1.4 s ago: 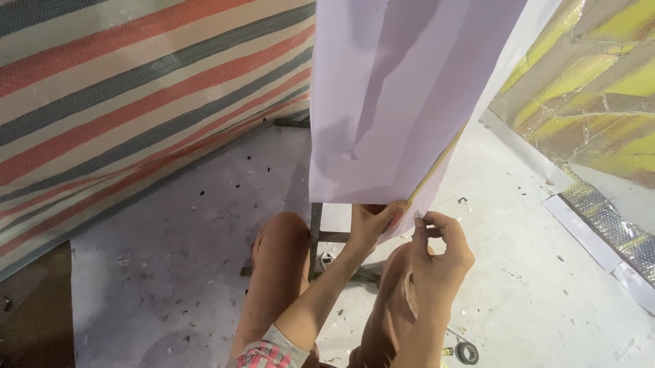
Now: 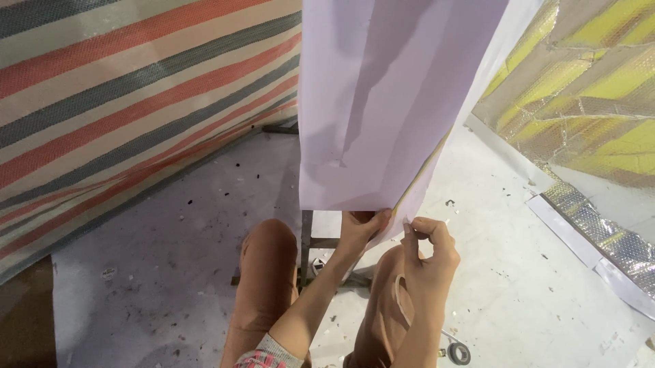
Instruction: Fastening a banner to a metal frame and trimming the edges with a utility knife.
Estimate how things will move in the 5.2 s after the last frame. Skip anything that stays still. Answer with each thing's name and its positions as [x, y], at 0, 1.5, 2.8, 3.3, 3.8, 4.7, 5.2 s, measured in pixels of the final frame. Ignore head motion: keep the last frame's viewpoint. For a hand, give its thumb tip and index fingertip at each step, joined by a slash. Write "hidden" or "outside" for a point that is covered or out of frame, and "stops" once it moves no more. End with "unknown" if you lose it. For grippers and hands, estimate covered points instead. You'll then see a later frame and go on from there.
white-backed printed banner: [384, 105] [381, 107] [390, 103] [396, 102] [410, 100] [397, 104] [384, 93]
left hand: [387, 215]/[379, 201] [388, 215]/[384, 199] [367, 230]/[373, 217] [383, 213]/[377, 197] [375, 212]/[376, 192] [378, 209]/[370, 189] [380, 205]/[366, 187]
right hand: [406, 230]/[413, 228] [405, 229]/[412, 229] [388, 210]/[387, 208] [379, 204]/[382, 201] [363, 215]/[376, 195] [387, 235]/[377, 193] [386, 240]/[391, 200]

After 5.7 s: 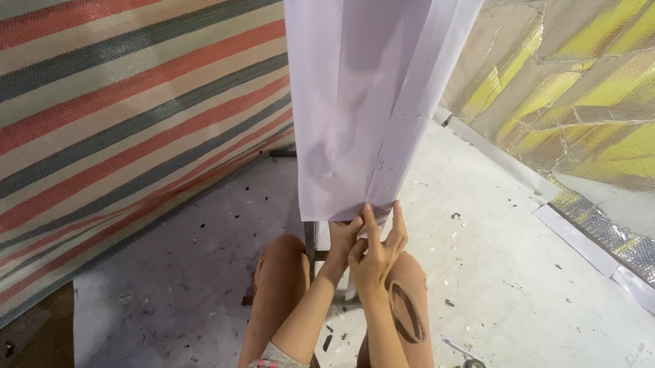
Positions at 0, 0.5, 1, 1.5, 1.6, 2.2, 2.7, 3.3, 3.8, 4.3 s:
white-backed printed banner: [365, 109] [367, 109] [371, 109] [363, 119] [363, 119] [363, 122] [369, 122] [376, 118] [377, 115] [372, 117]
small flat white hand tool: hidden hidden hidden hidden hidden [420, 279] [384, 210] [367, 215] stops
left hand: [370, 217]/[358, 202] [366, 219]/[356, 201] [368, 215]/[357, 195] [364, 217]/[363, 217] [367, 217]/[364, 208] [370, 213]/[368, 206] [370, 219]/[364, 201] [364, 224]/[368, 214] [363, 221]/[366, 225] [360, 226]/[362, 224]
right hand: [372, 239]/[365, 206] [368, 241]/[365, 206] [371, 236]/[369, 198] [402, 248]/[401, 223] [397, 270]/[402, 239] [409, 277]/[412, 267] [385, 219]/[388, 216] [366, 228]/[366, 221] [369, 220]/[370, 224] [363, 220]/[366, 225]

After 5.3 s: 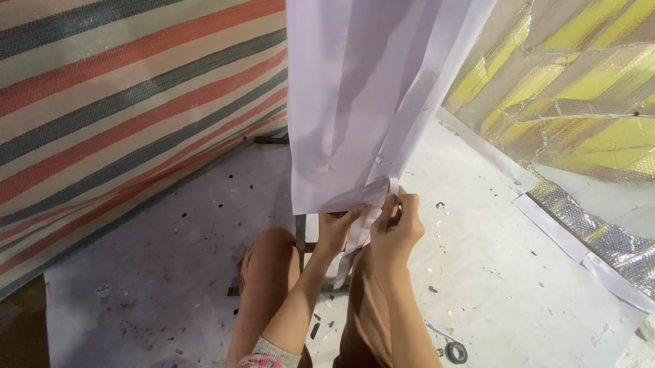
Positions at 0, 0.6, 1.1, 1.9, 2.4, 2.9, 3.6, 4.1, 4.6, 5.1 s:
white-backed printed banner: [366, 106] [372, 93] [373, 86] [375, 51] [393, 25] [398, 25] [396, 25] [391, 25] [394, 31] [394, 40]
small flat white hand tool: [394, 189] [392, 173] [402, 167] [417, 131] [425, 144] [430, 156] [433, 129] [449, 97] [455, 94] [475, 68]
left hand: [368, 211]/[358, 193] [365, 212]/[353, 190] [367, 209]/[359, 195] [358, 237]/[353, 226] [395, 137]/[397, 115] [426, 92]/[407, 95] [425, 89]/[406, 90] [413, 91]/[402, 82] [410, 92]/[403, 83] [399, 94]/[403, 77]
right hand: [396, 194]/[393, 200] [392, 178]/[389, 188] [406, 171]/[400, 183] [413, 140]/[414, 148] [423, 152]/[427, 144] [419, 172]/[436, 135] [415, 144]/[434, 116] [422, 119]/[448, 77] [428, 117]/[452, 76] [448, 90]/[465, 47]

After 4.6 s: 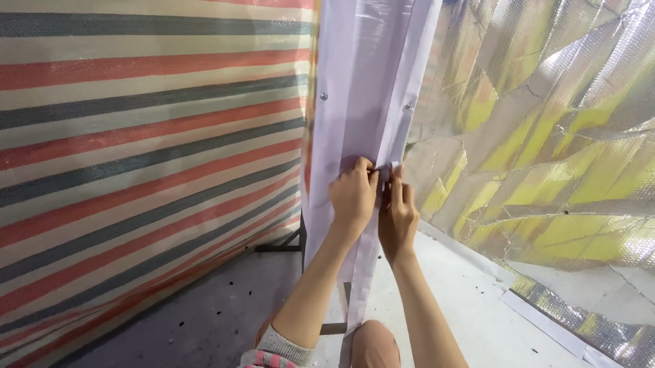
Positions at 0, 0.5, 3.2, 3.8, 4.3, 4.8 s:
white-backed printed banner: [360, 143] [361, 148] hidden hidden [335, 207] [353, 178]
small flat white hand tool: [394, 171] [400, 156] outside outside hidden hidden
blue-handled screwdriver: hidden hidden outside outside outside [433, 320]
right hand: [387, 189]/[395, 164] [395, 173]/[398, 149] outside outside outside [400, 298]/[407, 288]

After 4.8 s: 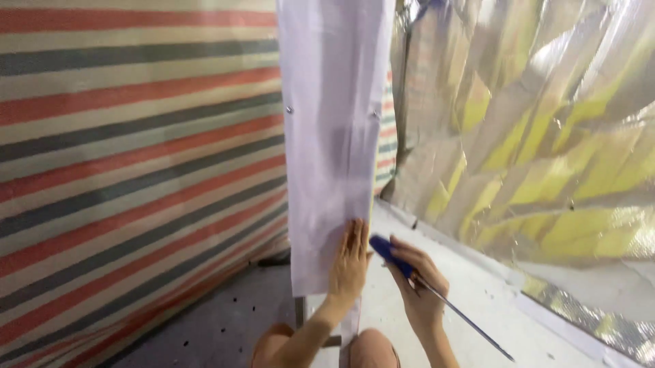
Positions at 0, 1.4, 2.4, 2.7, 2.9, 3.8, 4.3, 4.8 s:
white-backed printed banner: [331, 153] [317, 114] [310, 111] [313, 92] [319, 94] [315, 105] [321, 111] [318, 117]
blue-handled screwdriver: [420, 279] [358, 187] [366, 162] [368, 168] [366, 165] [357, 183] [356, 193] [362, 217]
left hand: [374, 251]/[364, 224] [361, 243]/[349, 218] [333, 177]/[317, 159] [345, 109]/[337, 106] [346, 107]/[341, 109] [345, 130]/[339, 135] [344, 143]/[342, 142] [345, 153]/[342, 154]
right hand: [387, 264]/[391, 254] [348, 159]/[347, 143] [351, 132]/[351, 112] [356, 138]/[355, 115] [356, 139]/[355, 115] [347, 157]/[347, 142] [348, 166]/[346, 152] [352, 191]/[348, 178]

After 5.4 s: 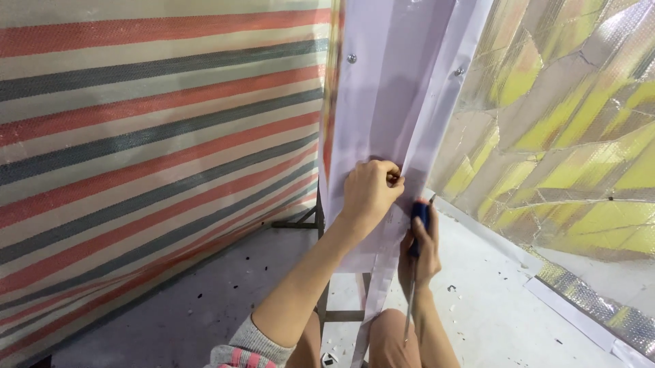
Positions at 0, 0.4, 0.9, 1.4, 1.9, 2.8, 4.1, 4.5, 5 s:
white-backed printed banner: [387, 133] [386, 138] [389, 145] [388, 146] [381, 151] [383, 160] stops
blue-handled screwdriver: [414, 258] [410, 252] [405, 262] [401, 264] [402, 274] [392, 281] [395, 280] [398, 282] [399, 284]
left hand: [399, 180]/[395, 177] [401, 182]/[396, 179] [402, 181]/[400, 178] [401, 181]/[400, 176] [396, 198]/[392, 195] [387, 219]/[384, 217] [393, 224]/[386, 220] [388, 223]/[385, 225] [387, 224]/[385, 226]
right hand: [414, 226]/[418, 206] [413, 225]/[422, 204] [402, 237]/[404, 227] [397, 245]/[399, 234] [399, 248]/[403, 235] [387, 261]/[385, 250] [393, 256]/[395, 242] [395, 259]/[393, 248] [396, 259]/[394, 247]

